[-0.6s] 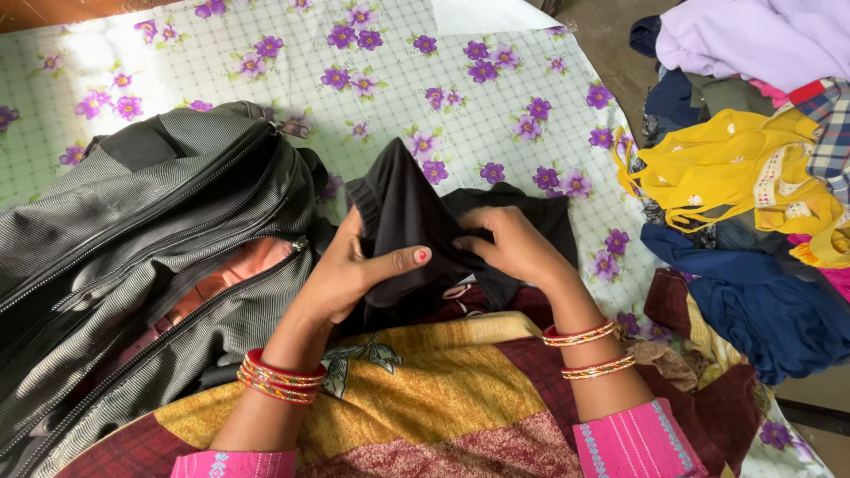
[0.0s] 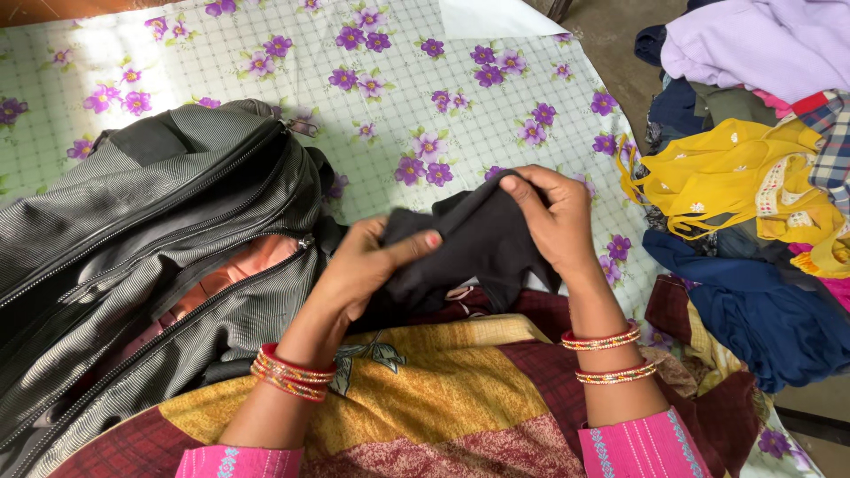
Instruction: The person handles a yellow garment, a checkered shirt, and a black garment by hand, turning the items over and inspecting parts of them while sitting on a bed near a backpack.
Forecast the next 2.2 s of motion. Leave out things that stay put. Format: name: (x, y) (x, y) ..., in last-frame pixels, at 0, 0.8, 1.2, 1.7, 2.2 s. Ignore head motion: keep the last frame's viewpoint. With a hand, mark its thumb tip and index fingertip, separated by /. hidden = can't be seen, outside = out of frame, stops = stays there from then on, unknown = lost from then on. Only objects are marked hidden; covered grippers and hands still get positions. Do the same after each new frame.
black garment: (465, 252) (426, 245) (411, 225) (421, 207) (402, 215)
left hand: (433, 241)/(437, 231) (388, 198)/(397, 186) (316, 179)/(352, 150) (345, 186)/(294, 136) (395, 238)/(378, 162)
right hand: (504, 182)/(502, 177) (487, 230)/(490, 216) (491, 253)/(490, 219) (634, 204)/(632, 198) (480, 230)/(467, 215)

